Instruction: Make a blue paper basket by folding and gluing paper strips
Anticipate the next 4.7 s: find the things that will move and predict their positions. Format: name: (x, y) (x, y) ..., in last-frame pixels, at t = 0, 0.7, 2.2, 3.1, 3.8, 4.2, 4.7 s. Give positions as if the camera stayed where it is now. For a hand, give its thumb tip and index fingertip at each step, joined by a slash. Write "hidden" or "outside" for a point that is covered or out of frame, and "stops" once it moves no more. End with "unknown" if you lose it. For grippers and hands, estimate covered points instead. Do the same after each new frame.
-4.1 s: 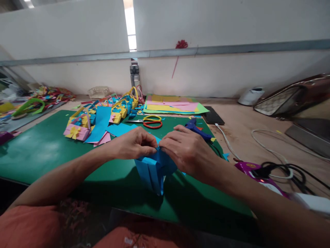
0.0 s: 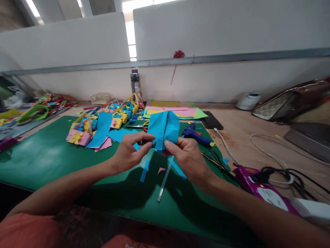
blue folded paper basket: (163, 129) (155, 132) (152, 148) (134, 182) (125, 186) (126, 183) (122, 184)
left hand: (153, 143)/(156, 142) (159, 149)/(150, 152) (148, 135)/(154, 131) (155, 148)/(151, 159) (158, 155)/(155, 161) (156, 155)/(150, 162) (156, 156)/(150, 162)
right hand: (162, 140)/(161, 149) (158, 147)/(166, 158) (151, 155)/(163, 166) (155, 146)/(157, 148) (157, 152)/(161, 159) (158, 156)/(158, 161) (155, 154)/(161, 163)

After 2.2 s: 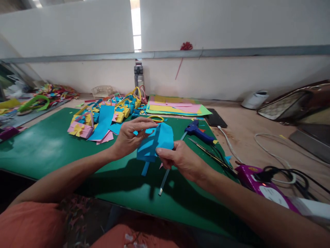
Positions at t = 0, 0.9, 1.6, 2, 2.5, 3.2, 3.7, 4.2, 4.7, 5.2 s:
blue folded paper basket: (156, 143) (137, 176) (128, 179) (129, 176) (124, 177) (125, 178) (124, 178) (121, 180) (126, 176) (131, 176)
left hand: (153, 130)/(159, 125) (159, 143)/(154, 154) (161, 150)/(158, 156) (159, 150)/(153, 157) (159, 151)/(153, 157) (160, 150)/(156, 156) (158, 148)/(156, 153) (159, 146)/(157, 152) (159, 144)/(158, 149) (159, 146)/(156, 149)
right hand: (155, 150)/(167, 161) (159, 141)/(161, 143) (161, 147)/(164, 155) (162, 151)/(161, 156) (158, 149)/(165, 158) (161, 154)/(162, 153) (166, 150)/(167, 152) (161, 138)/(167, 152) (168, 144)/(164, 148) (162, 146)/(165, 155)

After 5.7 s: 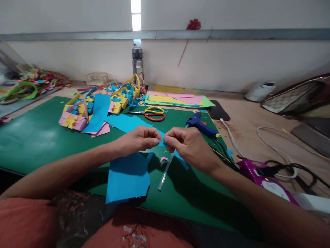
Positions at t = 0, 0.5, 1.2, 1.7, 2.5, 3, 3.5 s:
blue folded paper basket: (128, 176) (122, 184) (122, 184) (118, 181) (119, 173) (118, 180) (118, 179)
blue hot glue gun: (198, 123) (198, 123) (198, 123) (198, 123) (207, 110) (198, 122) (185, 140)
left hand: (162, 142)/(161, 143) (164, 140)/(162, 150) (164, 143)/(162, 151) (159, 128)/(158, 136) (147, 121)/(148, 125) (152, 132)/(149, 138) (151, 132)/(151, 141)
right hand: (163, 138)/(165, 146) (165, 138)/(164, 144) (166, 139)/(163, 144) (225, 108)/(218, 112) (207, 116)/(208, 115) unknown

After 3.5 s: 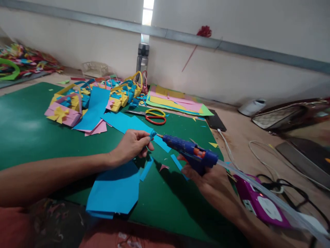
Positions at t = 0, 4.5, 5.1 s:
blue hot glue gun: (192, 152) (187, 163) (187, 163)

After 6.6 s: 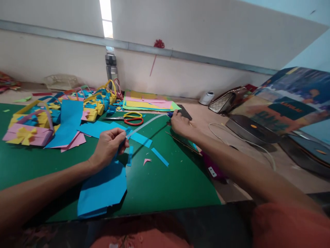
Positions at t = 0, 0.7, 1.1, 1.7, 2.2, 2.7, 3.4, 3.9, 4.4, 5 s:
blue folded paper basket: (104, 189) (105, 197) (103, 195) (102, 196) (103, 198) (103, 200) (104, 200) (102, 202) stops
blue hot glue gun: (171, 116) (160, 114) (160, 118) stops
short blue paper strip: (160, 157) (160, 157) (160, 157) (160, 157) (145, 140) (139, 138) (142, 142) (148, 136) (151, 132) (151, 132)
left hand: (130, 132)/(126, 139) (135, 143)/(132, 152) (134, 139)/(131, 147) (134, 139)/(131, 144) (135, 137)/(132, 141) (138, 143)/(135, 139) (140, 148)/(136, 143) (141, 147)/(139, 145) (143, 144)/(143, 149) (144, 145)/(146, 148)
right hand: (173, 120)/(175, 109) (156, 120)/(159, 116) (169, 119)/(169, 118) (165, 158)/(163, 162) (146, 142)/(148, 146) (139, 139)/(141, 145) (141, 146)/(137, 141) (141, 139)/(145, 143) (145, 132)/(150, 143) (145, 132)/(150, 144)

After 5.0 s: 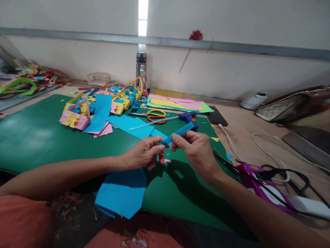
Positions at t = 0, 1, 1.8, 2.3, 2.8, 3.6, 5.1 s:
left hand: (167, 146)/(169, 149) (167, 151)/(167, 155) (165, 153)/(166, 156) (167, 152)/(165, 159) (168, 153)/(166, 161) (168, 152)/(165, 160) (168, 150)/(167, 158)
right hand: (171, 132)/(174, 146) (170, 133)/(174, 145) (167, 139)/(170, 143) (168, 138)/(170, 143) (165, 142)/(164, 143) (168, 139)/(168, 144) (168, 139)/(172, 147)

